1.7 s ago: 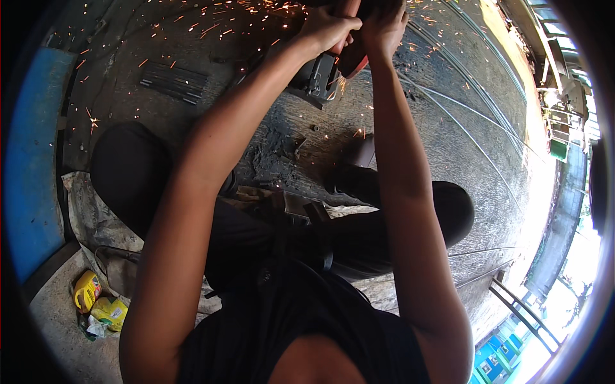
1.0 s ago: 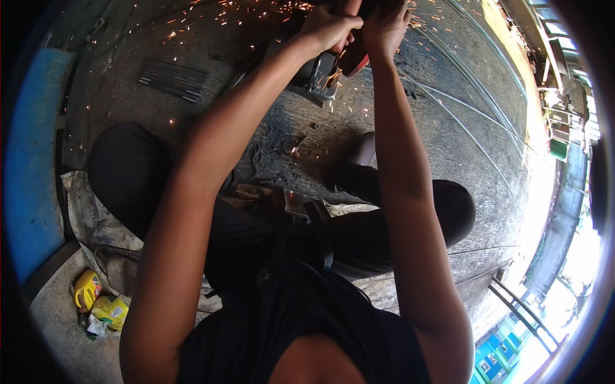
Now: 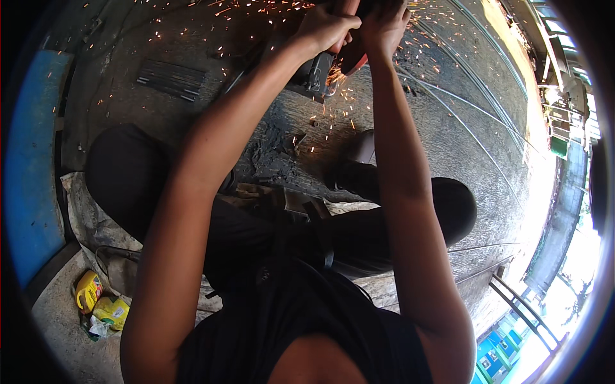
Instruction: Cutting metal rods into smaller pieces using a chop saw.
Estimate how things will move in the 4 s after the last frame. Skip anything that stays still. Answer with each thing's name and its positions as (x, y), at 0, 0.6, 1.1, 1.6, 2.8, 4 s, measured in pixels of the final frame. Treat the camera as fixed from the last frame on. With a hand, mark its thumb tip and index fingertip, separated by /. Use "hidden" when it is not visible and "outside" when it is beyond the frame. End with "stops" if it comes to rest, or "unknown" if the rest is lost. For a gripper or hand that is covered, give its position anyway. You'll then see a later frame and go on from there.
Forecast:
red chop saw head with handle: (350, 32) (344, 37) (374, 8) outside outside outside
left hand: (358, 22)/(347, 33) (353, 33)/(346, 33) outside outside (216, 3)/outside (207, 12)/outside
right hand: (382, 9)/outside (376, 16)/outside outside outside (308, 99)/(312, 102) (338, 105)/(329, 105)

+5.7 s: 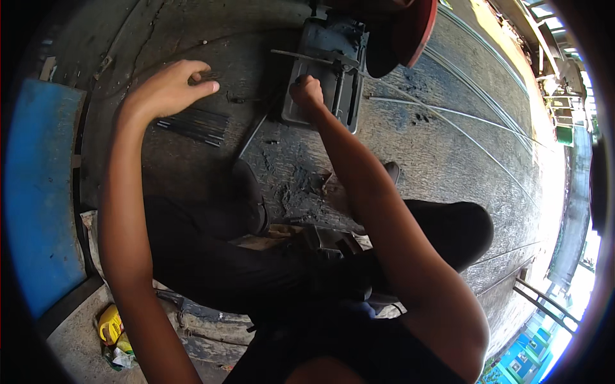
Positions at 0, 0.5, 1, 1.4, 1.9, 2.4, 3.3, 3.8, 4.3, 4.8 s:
red chop saw head with handle: (394, 21) (394, 21) (394, 21) (394, 21) (394, 21) (394, 21) (383, 1) (385, 12) (382, 22) (380, 22)
short metal rod: (315, 59) (309, 59) (307, 62) (248, 63) (338, 112) (447, 148) (423, 152) (406, 144) (393, 120) (394, 121)
left hand: (212, 87)/(203, 69) (200, 96)/(191, 80) (197, 94)/(189, 76) (160, 29)/(155, 24) outside outside outside outside outside outside
right hand: (294, 87)/(296, 87) (298, 60)/(298, 58) (286, 61)/(284, 58) (250, 69)/(249, 65) (332, 104)/(323, 90) (448, 133)/(438, 113) (418, 136)/(405, 136) (402, 129)/(390, 130) (386, 112)/(379, 115) (386, 113)/(379, 116)

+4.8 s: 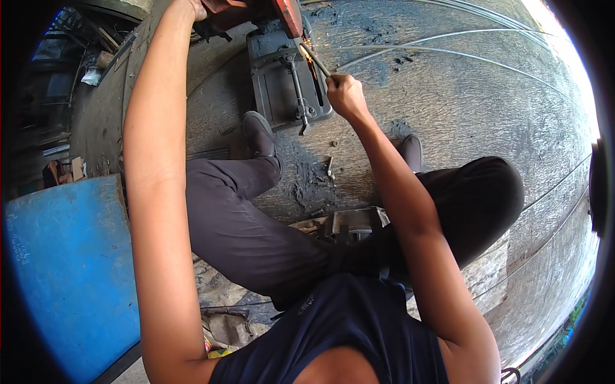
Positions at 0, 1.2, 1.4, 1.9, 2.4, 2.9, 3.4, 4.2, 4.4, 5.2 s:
short metal rod: (334, 82) (337, 81) (338, 81) (339, 80) (347, 83) (338, 83) (337, 82) (340, 82) (348, 80) (345, 81)

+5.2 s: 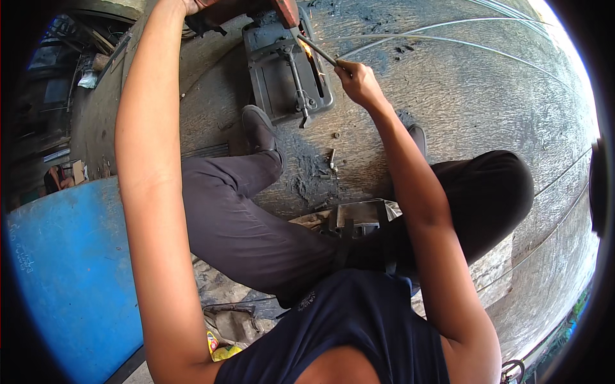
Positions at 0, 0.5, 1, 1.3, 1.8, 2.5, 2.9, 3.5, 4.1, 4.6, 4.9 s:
red chop saw head with handle: (246, 10) (247, 7) (247, 13) (248, 13) (244, 15) (247, 14) (248, 14) (248, 12) (245, 6) outside outside
short metal rod: (346, 71) (361, 53) (354, 49) (350, 56) (345, 65) (355, 32) (348, 26) (348, 25) (371, 47) (405, 71) (407, 62)
right hand: (338, 68)/(338, 65) (347, 49)/(351, 50) (341, 44)/(349, 51) (337, 50)/(341, 57) (334, 60)/(336, 60) (344, 30)/(351, 31) (338, 26)/(350, 27) (338, 25)/(351, 27) (367, 43)/(370, 55) (402, 55)/(395, 47) (398, 54)/(391, 44)

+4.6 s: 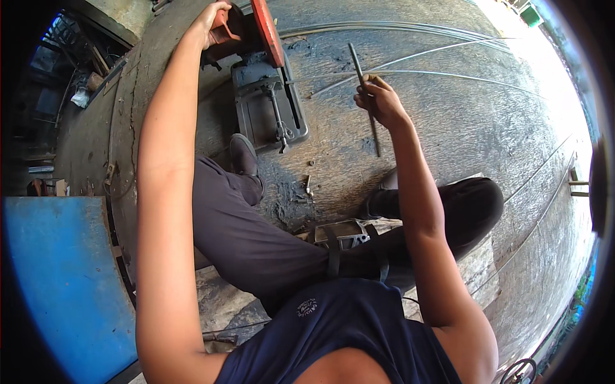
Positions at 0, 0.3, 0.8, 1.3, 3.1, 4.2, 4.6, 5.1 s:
red chop saw head with handle: (242, 35) (240, 33) (242, 32) (242, 32) (244, 55) stops
short metal rod: (366, 98) (368, 90) (354, 81) (358, 82) (315, 102) stops
right hand: (363, 85)/(358, 79) (360, 84)/(355, 77) (345, 86)/(347, 92) (354, 81)/(353, 71) (311, 99)/(313, 106) (313, 102)/(314, 102) (312, 102)/(314, 106) (313, 101)/(308, 108)

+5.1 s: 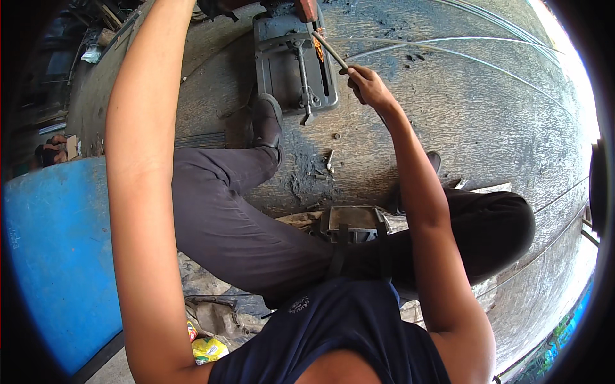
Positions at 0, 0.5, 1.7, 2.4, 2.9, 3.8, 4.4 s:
red chop saw head with handle: (261, 6) (260, 5) (261, 6) (261, 3) outside outside outside
short metal rod: (353, 75) (371, 54) (362, 25) (362, 28) (427, 38) outside outside
right hand: (349, 69)/(341, 76) (365, 53)/(364, 51) (350, 25)/(361, 27) (349, 31)/(359, 31) (417, 39)/(415, 37) (523, 6)/outside outside

